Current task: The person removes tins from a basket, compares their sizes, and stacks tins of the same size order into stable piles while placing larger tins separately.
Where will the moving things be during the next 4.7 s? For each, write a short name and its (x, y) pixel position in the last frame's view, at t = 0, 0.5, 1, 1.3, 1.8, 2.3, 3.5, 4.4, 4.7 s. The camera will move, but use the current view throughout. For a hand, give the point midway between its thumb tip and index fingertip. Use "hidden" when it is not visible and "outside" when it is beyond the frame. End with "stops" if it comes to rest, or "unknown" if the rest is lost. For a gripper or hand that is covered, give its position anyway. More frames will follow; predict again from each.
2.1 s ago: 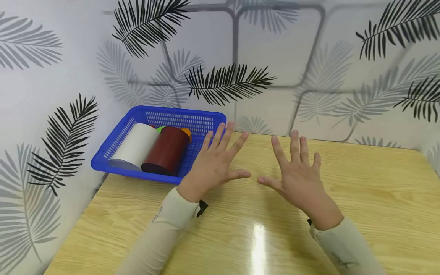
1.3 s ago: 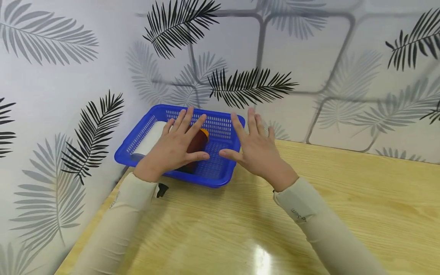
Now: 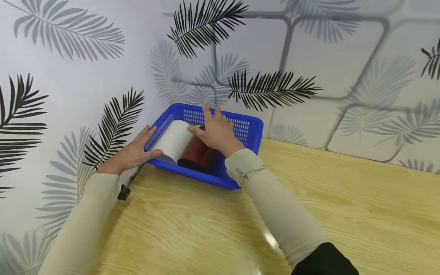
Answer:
large dark red tin: (197, 154) (204, 153) (211, 154) (212, 156) (216, 156) (216, 134) (264, 136) (343, 153) (374, 161)
right hand: (200, 118) (209, 132) (217, 133) (216, 133) (221, 133) (219, 116) (261, 129) (336, 143) (365, 149)

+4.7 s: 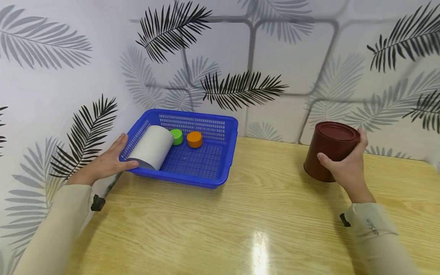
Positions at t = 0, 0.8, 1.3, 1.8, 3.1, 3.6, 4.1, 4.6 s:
large dark red tin: (330, 151) (372, 162) (372, 164) (372, 164) (368, 162) stops
right hand: (330, 140) (371, 153) (369, 157) (370, 157) (333, 133) (295, 128) (264, 111) (231, 102)

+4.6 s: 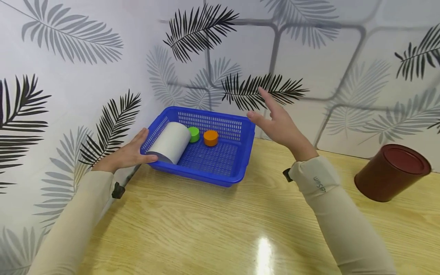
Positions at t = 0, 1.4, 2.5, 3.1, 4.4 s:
large white tin: (170, 143) (170, 143) (169, 141) (173, 138) (271, 117)
right hand: (252, 103) (201, 116) (188, 133) (189, 129) (279, 102)

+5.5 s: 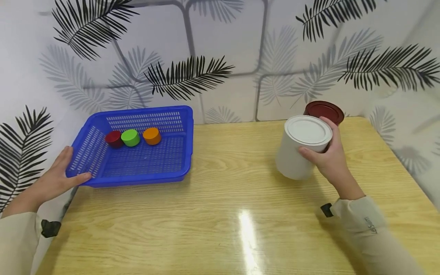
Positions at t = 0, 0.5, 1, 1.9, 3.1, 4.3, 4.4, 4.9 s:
large white tin: (302, 147) (332, 161) (331, 160) (336, 156) (327, 163) stops
right hand: (304, 133) (333, 148) (334, 150) (338, 148) (306, 125) (196, 105) (188, 103) (151, 99)

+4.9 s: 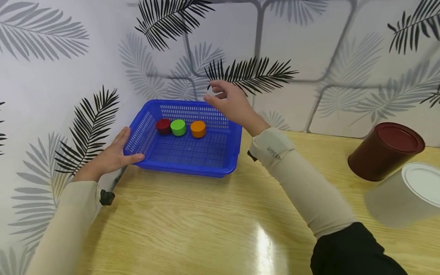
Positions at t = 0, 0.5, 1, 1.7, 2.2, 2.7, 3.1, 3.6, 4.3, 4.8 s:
small orange tin: (198, 129) (198, 129) (198, 129) (187, 132) (196, 105) (237, 119) (259, 130) (301, 148) (299, 153) (296, 154)
right hand: (209, 94) (197, 98) (201, 120) (189, 132) (197, 104) (233, 119) (255, 129) (292, 144) (292, 150) (291, 149)

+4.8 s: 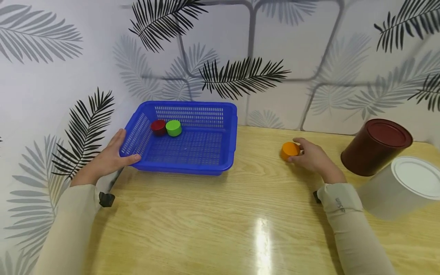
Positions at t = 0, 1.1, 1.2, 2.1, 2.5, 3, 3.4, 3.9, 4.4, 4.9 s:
small green tin: (173, 128) (173, 128) (173, 128) (175, 133) (173, 120) (197, 106) (224, 125) (268, 132) (293, 139) (292, 143)
right hand: (285, 147) (186, 106) (183, 111) (179, 133) (176, 118) (197, 105) (222, 124) (264, 131) (287, 138) (286, 142)

